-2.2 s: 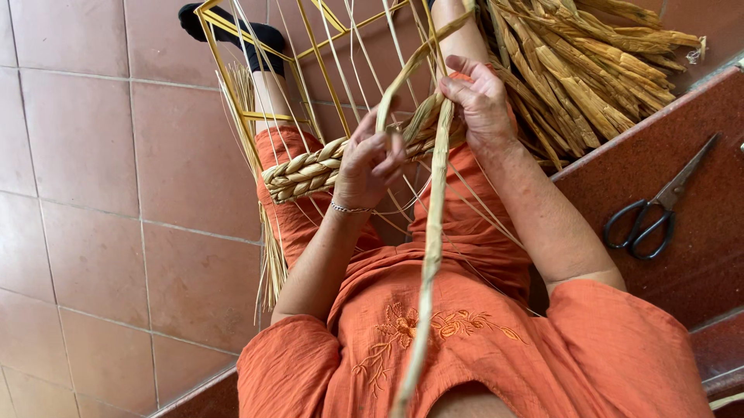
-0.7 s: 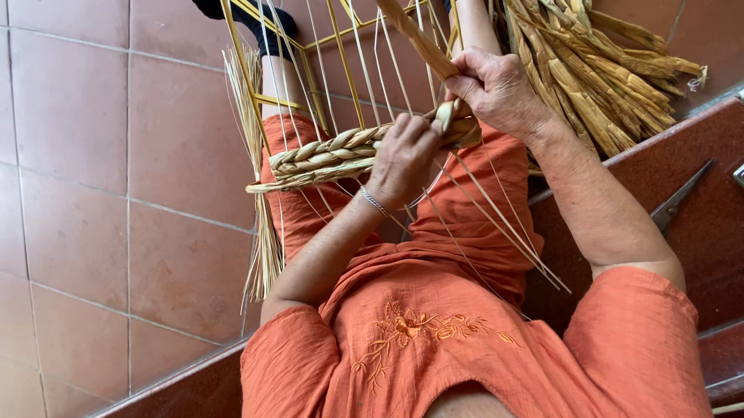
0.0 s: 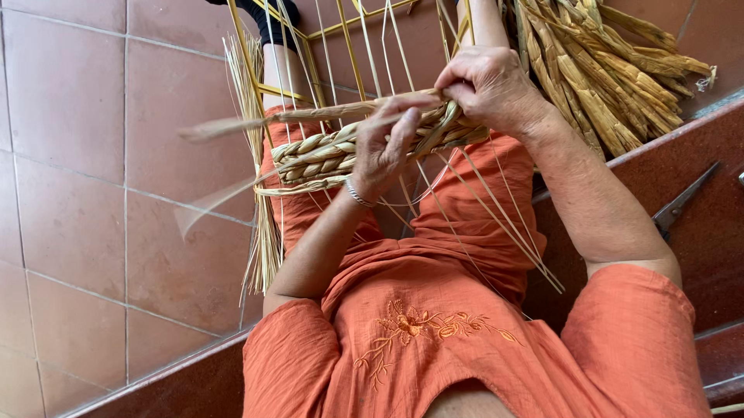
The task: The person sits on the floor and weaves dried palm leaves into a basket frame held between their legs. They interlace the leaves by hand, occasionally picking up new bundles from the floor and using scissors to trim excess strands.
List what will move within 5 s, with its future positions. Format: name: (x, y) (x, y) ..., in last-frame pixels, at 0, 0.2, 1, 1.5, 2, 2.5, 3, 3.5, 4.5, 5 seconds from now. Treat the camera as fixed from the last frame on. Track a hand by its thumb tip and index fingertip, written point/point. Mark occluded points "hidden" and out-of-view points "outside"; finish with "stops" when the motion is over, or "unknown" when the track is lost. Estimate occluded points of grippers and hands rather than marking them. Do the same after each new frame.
yellow wire basket frame with woven band: (349, 142) (388, 134) (371, 138) (384, 142) (371, 137) (362, 144) (364, 139) (368, 138) (395, 133) (376, 139)
dried palm leaf strand: (320, 113) (307, 117) (312, 109) (327, 46) (380, 199) (375, 201) (375, 201) (392, 167) (364, 61) (328, 92)
left hand: (412, 113)/(426, 105) (396, 113)/(383, 104) (344, 99)/(346, 100) (412, 63)/(403, 66) (403, 117)/(350, 47) (325, 63)/(293, 20) (347, 170)/(341, 156) (381, 203)/(358, 152) (393, 121)/(388, 111) (359, 92)/(352, 85)
right hand: (445, 86)/(439, 86) (443, 93)/(443, 92) (430, 106)/(427, 100) (437, 97)/(437, 91) (422, 111)/(419, 110) (419, 97)/(428, 106) (425, 87)/(430, 98) (420, 83)/(432, 61) (415, 102)/(408, 90) (411, 104)/(407, 99)

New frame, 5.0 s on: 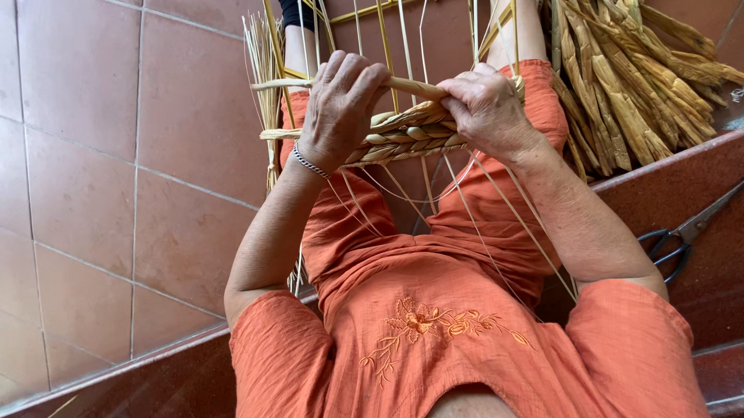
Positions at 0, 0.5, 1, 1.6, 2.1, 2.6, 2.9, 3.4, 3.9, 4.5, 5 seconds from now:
dried palm leaf strand: (355, 81) (406, 82) (426, 100) (436, 110) (432, 106) (401, 36) (398, 51) (346, 63) (342, 167) hidden hidden
left hand: (388, 83)/(382, 76) (407, 93)/(399, 81) (415, 104)/(409, 94) (440, 116)/(436, 95) (431, 98)/(429, 96) (398, 89)/(407, 81) (440, 66)/(422, 66) (401, 102)/(395, 50) (389, 147)/(393, 131) (356, 141)/(357, 132) (409, 79)/(404, 85)
right hand: (441, 98)/(437, 94) (437, 107)/(438, 99) (442, 99)/(444, 96) (445, 103)/(444, 99) (441, 107)/(443, 105) (444, 90)/(444, 92) (449, 96)/(445, 96) (435, 96)/(431, 96) (436, 84)/(445, 92) (422, 91)/(413, 82) (432, 103)/(425, 98)

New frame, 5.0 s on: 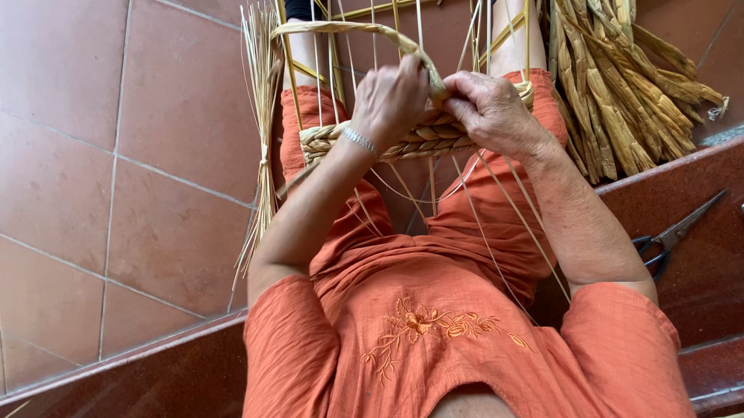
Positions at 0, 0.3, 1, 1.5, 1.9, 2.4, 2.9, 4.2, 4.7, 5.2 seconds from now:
yellow wire basket frame with woven band: (413, 134) (411, 130) (415, 130) (407, 125) (412, 126) (405, 127) (408, 124) (419, 125) (425, 122) (416, 121)
left hand: (419, 76)/(413, 82) (418, 56)/(427, 33) (363, 107)/(381, 123) (407, 96)/(390, 33) (380, 146)/(359, 125) (332, 138)/(312, 114) (380, 86)/(387, 72) (313, 106)/(310, 101) (273, 101)/(269, 96) (474, 163)/(507, 147)
right hand: (445, 101)/(438, 96) (445, 92)/(441, 86) (435, 88)/(435, 80) (415, 101)/(422, 100) (421, 51)/(417, 57) (423, 82)/(432, 73) (411, 90)/(413, 87) (563, 39)/(561, 36) (605, 66)/(607, 66) unknown

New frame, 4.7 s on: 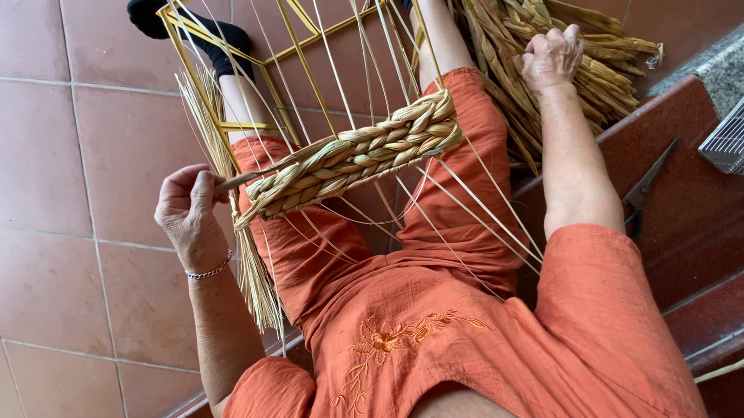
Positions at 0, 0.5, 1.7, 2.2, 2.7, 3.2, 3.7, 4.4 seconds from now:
yellow wire basket frame with woven band: (355, 153) (339, 158) (323, 177) (333, 169) (335, 159) (322, 167) (323, 166) (315, 172)
dried palm leaf strand: (544, 58) hidden (279, 215) (272, 167) (264, 167) (258, 168) (229, 175) (246, 210)
left hand: (206, 170)/(201, 166) (407, 182)/(428, 163) (230, 215)/(250, 180) (174, 189)/(176, 180) (340, 133)/(330, 133) (304, 184)/(302, 178) (296, 148)/(298, 140) (292, 175)/(303, 176)

